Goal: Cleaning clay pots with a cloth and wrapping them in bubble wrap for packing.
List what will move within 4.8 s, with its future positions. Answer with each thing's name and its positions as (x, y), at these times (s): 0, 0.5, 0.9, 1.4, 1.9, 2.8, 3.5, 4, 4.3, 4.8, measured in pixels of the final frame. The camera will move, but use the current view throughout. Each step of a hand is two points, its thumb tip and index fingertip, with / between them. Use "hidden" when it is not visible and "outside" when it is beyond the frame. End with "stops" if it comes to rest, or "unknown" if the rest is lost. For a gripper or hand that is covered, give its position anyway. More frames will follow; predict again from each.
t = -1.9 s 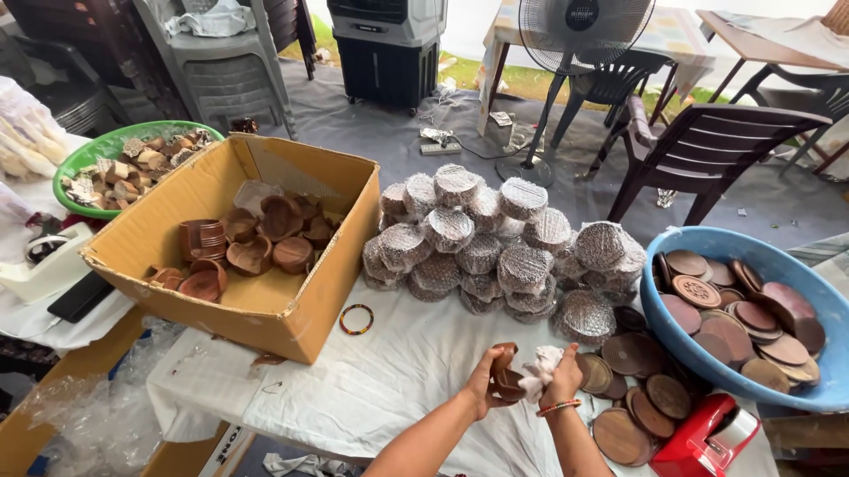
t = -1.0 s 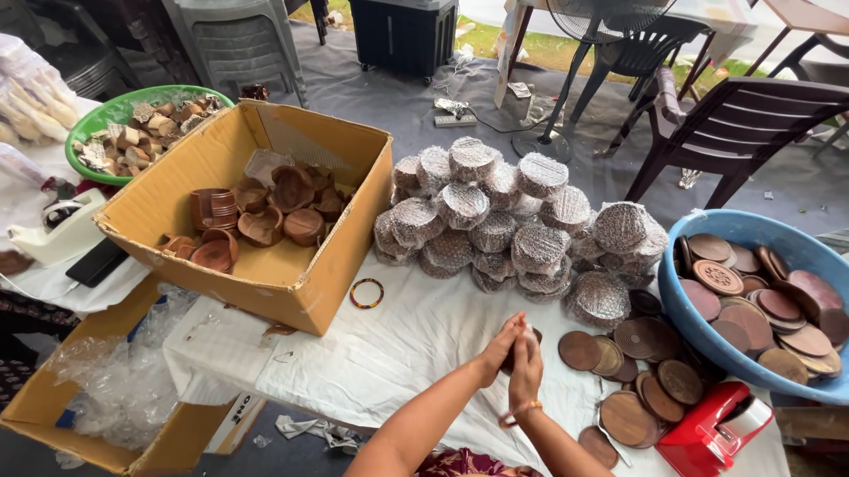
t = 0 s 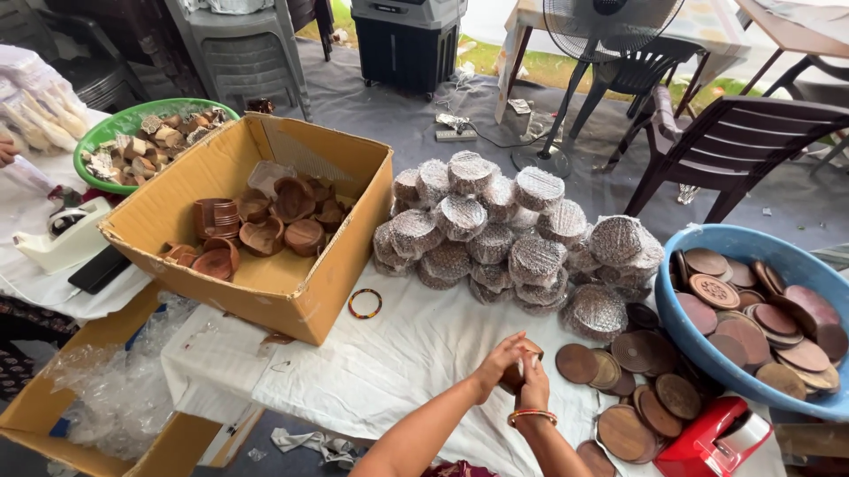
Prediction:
small brown pot: (517, 368) (521, 359) (512, 353) (506, 356) (518, 355) (512, 348) (513, 361) (508, 353) (493, 350) (501, 351)
white cloth: hidden (530, 348) (514, 353) (509, 351) (524, 352) (532, 340) (515, 360) (520, 350) (502, 353) (508, 352)
left hand: (519, 348)/(524, 333) (523, 332)/(533, 352) (504, 325)/(522, 337) (501, 334)/(514, 327) (506, 336)/(522, 339) (503, 322)/(528, 332) (505, 334)/(531, 352) (486, 331)/(518, 361) (482, 330)/(511, 345) (482, 329)/(513, 348)
right hand: (532, 353)/(519, 347) (525, 370)/(523, 364) (514, 372)/(507, 368) (513, 373)/(503, 352) (522, 362)/(518, 339) (496, 368)/(512, 339) (490, 380)/(508, 362) (506, 354)/(506, 347) (472, 365)/(490, 342) (494, 351)/(496, 358)

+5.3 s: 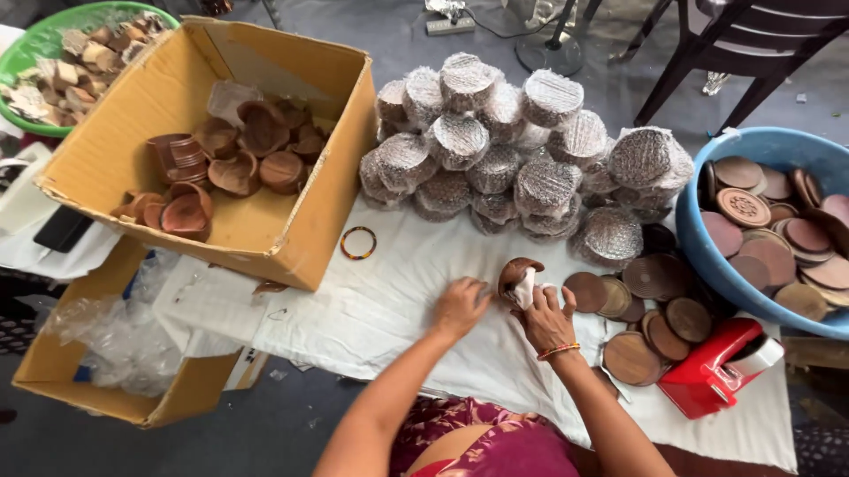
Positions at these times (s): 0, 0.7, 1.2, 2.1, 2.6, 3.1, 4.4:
white cloth: (525, 289) (530, 282) (547, 272) (522, 285) (515, 282) (509, 286) (508, 291)
left hand: (491, 296)/(484, 284) (512, 289)/(504, 270) (503, 268)/(527, 277) (492, 263)/(518, 275) (492, 263)/(524, 284) (492, 268)/(520, 288) (494, 270)/(522, 284)
right hand: (513, 313)/(527, 294) (528, 277)/(510, 287) (525, 292)/(541, 285) (499, 294)/(511, 291) (500, 298)/(507, 291) (500, 308)/(498, 302) (509, 298)/(511, 296)

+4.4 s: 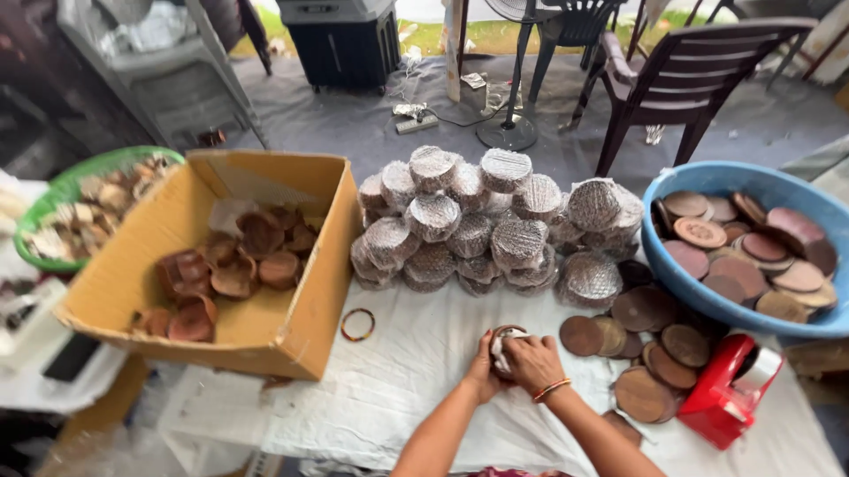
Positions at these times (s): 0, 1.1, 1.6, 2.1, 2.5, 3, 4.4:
white cloth: (501, 347) (505, 342) (527, 340) (504, 333) (523, 337) (519, 318) (516, 330)
left hand: (485, 329)/(515, 339) (489, 329)/(515, 335) (486, 328)/(507, 334) (479, 334)/(506, 339) (494, 335)/(511, 336) (481, 338)/(504, 352) (502, 347)/(518, 342)
right hand: (504, 354)/(505, 352) (509, 360)/(501, 353) (508, 348)/(514, 348) (500, 349)/(495, 337) (522, 339)/(531, 334) (497, 343)/(497, 338) (526, 342)/(521, 320)

